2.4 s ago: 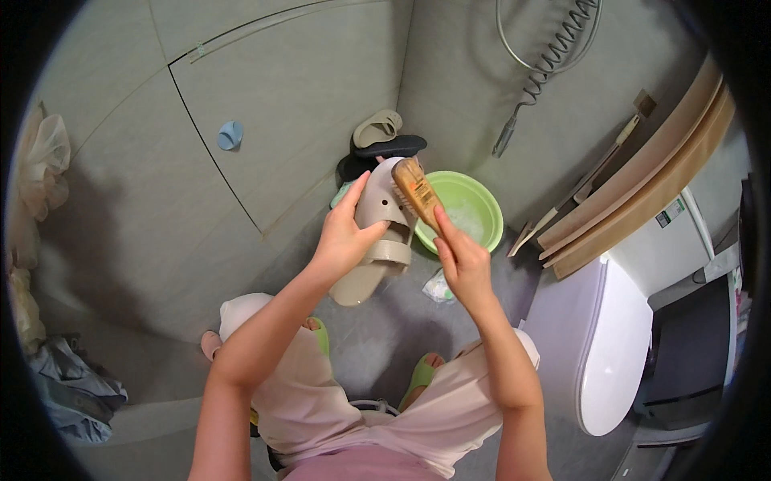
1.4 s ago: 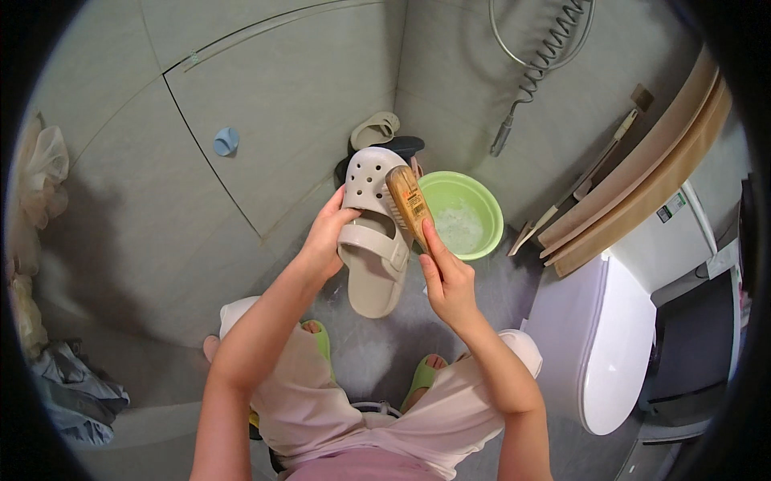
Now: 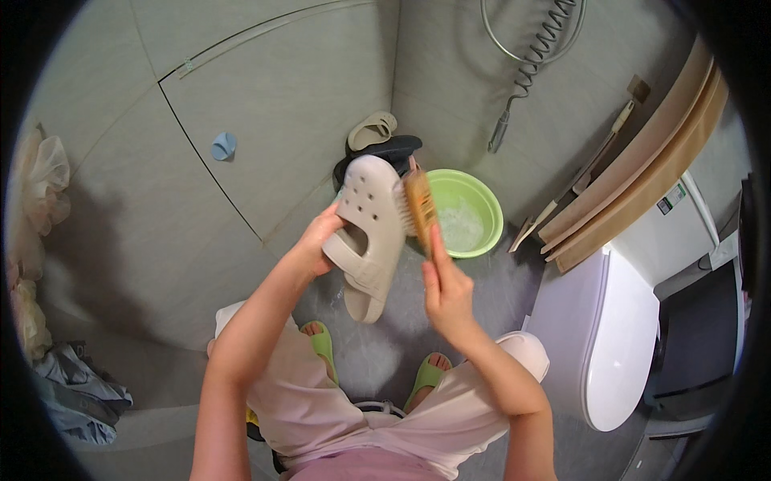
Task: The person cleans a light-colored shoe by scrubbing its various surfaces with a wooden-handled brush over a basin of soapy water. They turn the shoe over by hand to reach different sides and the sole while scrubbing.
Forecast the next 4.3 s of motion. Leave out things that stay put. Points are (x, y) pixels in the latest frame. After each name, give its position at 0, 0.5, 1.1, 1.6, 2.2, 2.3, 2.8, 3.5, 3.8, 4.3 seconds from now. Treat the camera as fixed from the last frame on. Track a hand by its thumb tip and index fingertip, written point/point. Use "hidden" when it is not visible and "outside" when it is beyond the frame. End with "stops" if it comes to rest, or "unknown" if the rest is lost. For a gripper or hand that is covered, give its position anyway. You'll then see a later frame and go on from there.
beige clog shoe: (369, 234) (378, 238) (382, 243) (388, 247) (389, 251) (385, 254) (390, 252) (384, 256) (388, 248) (376, 242)
wooden-handled scrub brush: (422, 212) (425, 219) (427, 231) (431, 228) (436, 223) (409, 239) (435, 218) (404, 239) (469, 215) (429, 233)
left hand: (354, 213)/(361, 195) (360, 217)/(367, 192) (369, 224)/(376, 197) (377, 229)/(380, 198) (381, 233)/(378, 198) (381, 233)/(378, 199) (382, 234)/(378, 200) (381, 238)/(377, 200) (382, 236)/(383, 197) (372, 229)/(374, 193)
right hand: (425, 266)/(437, 227) (423, 270)/(437, 233) (428, 281)/(436, 247) (438, 271)/(445, 238) (438, 270)/(445, 238) (433, 276)/(437, 243) (440, 265)/(447, 231) (427, 280)/(425, 248) (466, 259)/(481, 225) (435, 276)/(448, 239)

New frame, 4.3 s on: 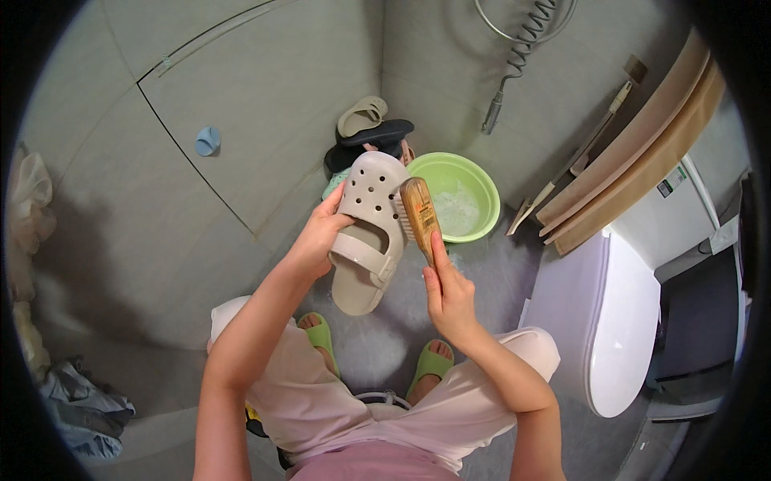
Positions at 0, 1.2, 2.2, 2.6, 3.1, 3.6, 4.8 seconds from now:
beige clog shoe: (369, 231) (374, 234) (366, 224) (366, 243) (361, 252) (353, 208) (349, 187)
wooden-handled scrub brush: (423, 220) (412, 215) (434, 207) (457, 270) (437, 272) (430, 245) (365, 162)
left hand: (364, 218)/(364, 180) (363, 208)/(365, 196) (341, 189)/(362, 191) (351, 216)/(352, 224) (346, 222)/(353, 232) (316, 183)/(340, 183) (325, 173)/(367, 170)
right hand: (432, 264)/(443, 226) (429, 261)/(433, 224) (443, 250)/(448, 217) (450, 285)/(460, 268) (436, 290)/(446, 277) (448, 253)/(445, 241) (384, 212)/(381, 176)

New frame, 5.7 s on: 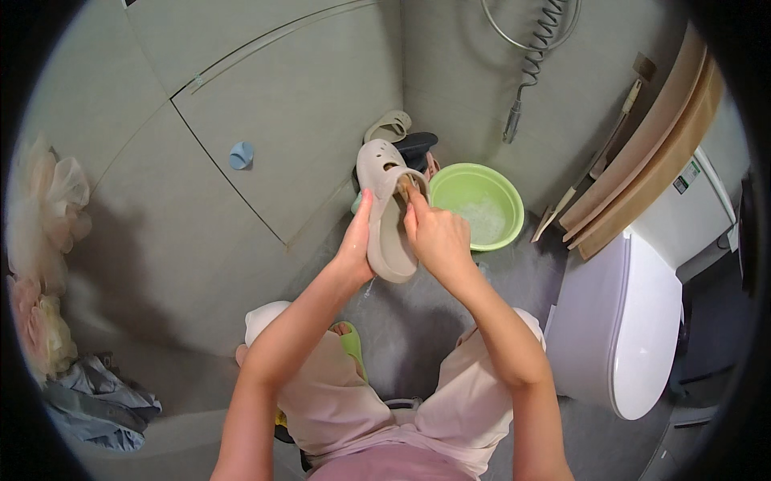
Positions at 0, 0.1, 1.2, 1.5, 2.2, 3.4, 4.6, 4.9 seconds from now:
beige clog shoe: (387, 210) (375, 207) (348, 175) (348, 177) (350, 174) (407, 205) (405, 223) (402, 218)
wooden-handled scrub brush: (407, 192) (392, 193) (383, 204) (386, 197) (382, 212) (430, 190) (424, 201) (420, 203)
left hand: (362, 188)/(399, 189) (353, 185)/(390, 184) (320, 175)/(369, 170) (318, 175)/(369, 169) (316, 177)/(367, 170) (399, 211)/(413, 210) (393, 208)/(418, 219) (407, 224)/(418, 225)
right hand: (407, 215)/(408, 189) (406, 226)/(406, 198) (401, 266)/(401, 221) (403, 260)/(403, 216) (411, 267)/(401, 229) (428, 223)/(431, 195) (422, 226)/(429, 204) (422, 225)/(430, 207)

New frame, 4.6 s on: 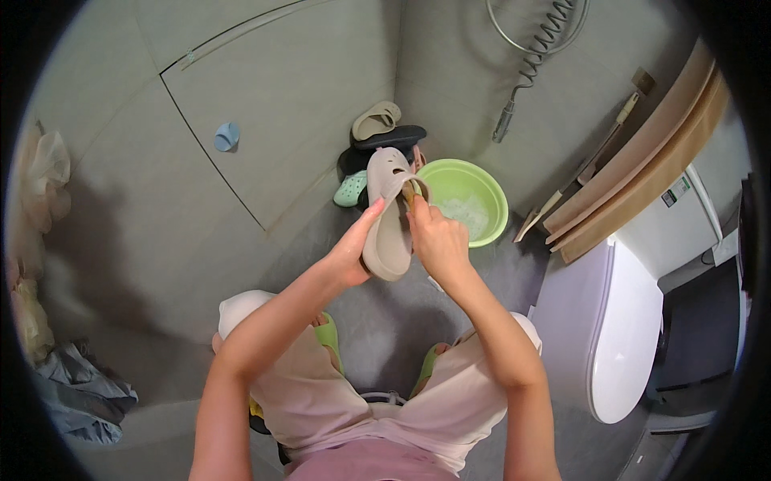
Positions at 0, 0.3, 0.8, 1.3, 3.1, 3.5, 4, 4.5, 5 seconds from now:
beige clog shoe: (390, 214) (387, 209) (379, 205) (370, 192) (369, 186) (367, 191) (366, 190) (367, 193) (355, 178)
wooden-handled scrub brush: (411, 194) (407, 195) (404, 197) (393, 201) (385, 212) (384, 206) (381, 216) (381, 211) (368, 223)
left hand: (379, 199)/(403, 211) (392, 216)/(402, 218) (382, 201)/(395, 207) (366, 185)/(384, 195) (355, 187)/(390, 192) (355, 189)/(388, 197) (351, 188)/(385, 196) (349, 187)/(382, 194) (332, 176)/(371, 183)
right hand: (407, 219)/(416, 197) (408, 217)/(416, 200) (407, 221)/(414, 203) (411, 241)/(410, 211) (392, 249)/(404, 222) (388, 247)/(399, 219) (384, 261)/(394, 230) (380, 267)/(393, 231) (381, 282)/(386, 248)

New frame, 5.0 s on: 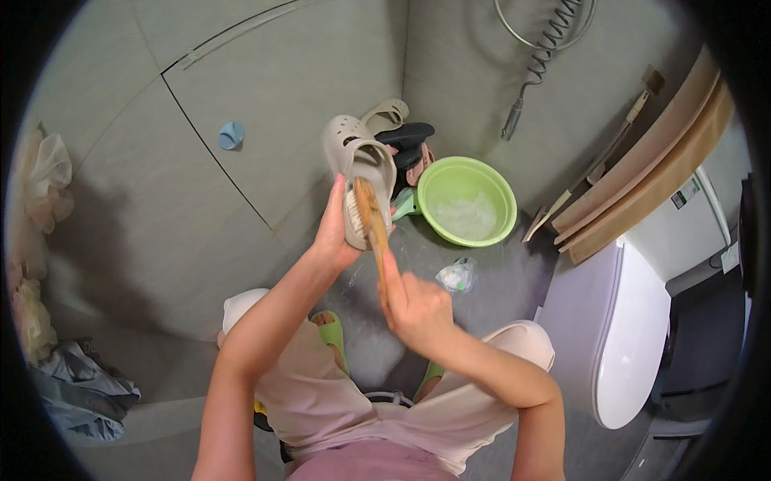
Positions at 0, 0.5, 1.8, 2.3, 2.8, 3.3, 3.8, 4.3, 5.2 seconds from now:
beige clog shoe: (360, 177) (365, 176) (348, 172) (400, 209) (391, 198) (382, 200) (386, 196) (388, 195) (402, 196)
wooden-handled scrub brush: (372, 222) (370, 231) (383, 215) (415, 195) (411, 196) (396, 191) (413, 196) (415, 199) (484, 181)
left hand: (337, 175)/(377, 182) (341, 175)/(379, 184) (324, 169)/(360, 169) (399, 243)/(406, 219) (389, 240)/(393, 203) (385, 237)/(398, 218) (386, 232)/(389, 200) (379, 217)/(384, 201) (385, 225)/(379, 198)
right hand: (385, 283)/(390, 248) (379, 294)/(383, 264) (402, 277)/(400, 247) (417, 222)/(426, 194) (410, 222)/(420, 197) (414, 234)/(416, 199) (412, 229)/(422, 207) (413, 240)/(421, 213) (477, 221)/(481, 210)

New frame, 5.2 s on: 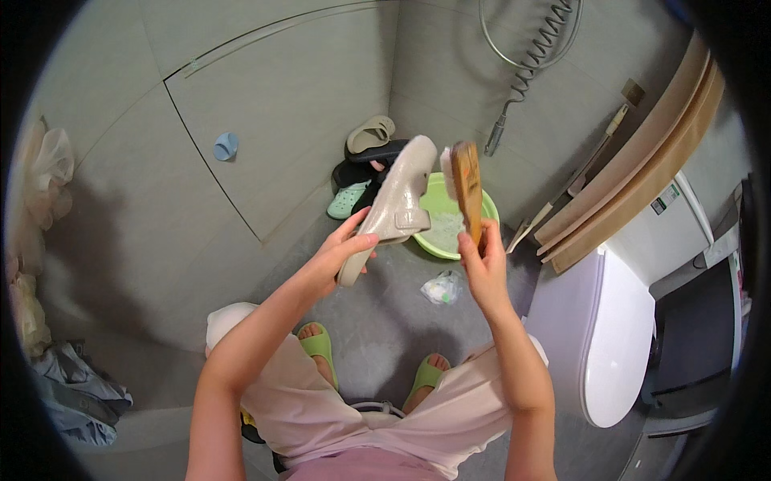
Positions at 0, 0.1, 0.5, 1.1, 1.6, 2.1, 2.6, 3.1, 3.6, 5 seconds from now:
beige clog shoe: (392, 209) (402, 216) (394, 221) (393, 227) (397, 210) (393, 204) (389, 212) (372, 250) (371, 243) (368, 244)
wooden-handled scrub brush: (469, 195) (479, 181) (451, 191) (426, 210) (391, 243) (383, 247) (427, 219) (408, 227) (412, 225) (406, 227)
left hand: (376, 236)/(369, 211) (381, 247)/(373, 213) (375, 253)/(368, 213) (375, 251)/(369, 216) (372, 248)/(367, 215) (349, 214)/(365, 223) (370, 229)/(374, 202) (375, 239)/(372, 222) (370, 238)/(371, 218) (364, 238)/(364, 221)
right hand: (462, 233)/(466, 223) (474, 221)/(479, 212) (450, 235)/(463, 225) (432, 256)/(444, 243) (417, 273)/(429, 261) (408, 283)/(419, 268) (430, 259)/(437, 257) (416, 268)/(420, 271) (416, 270)/(423, 267) (411, 273)/(424, 268)

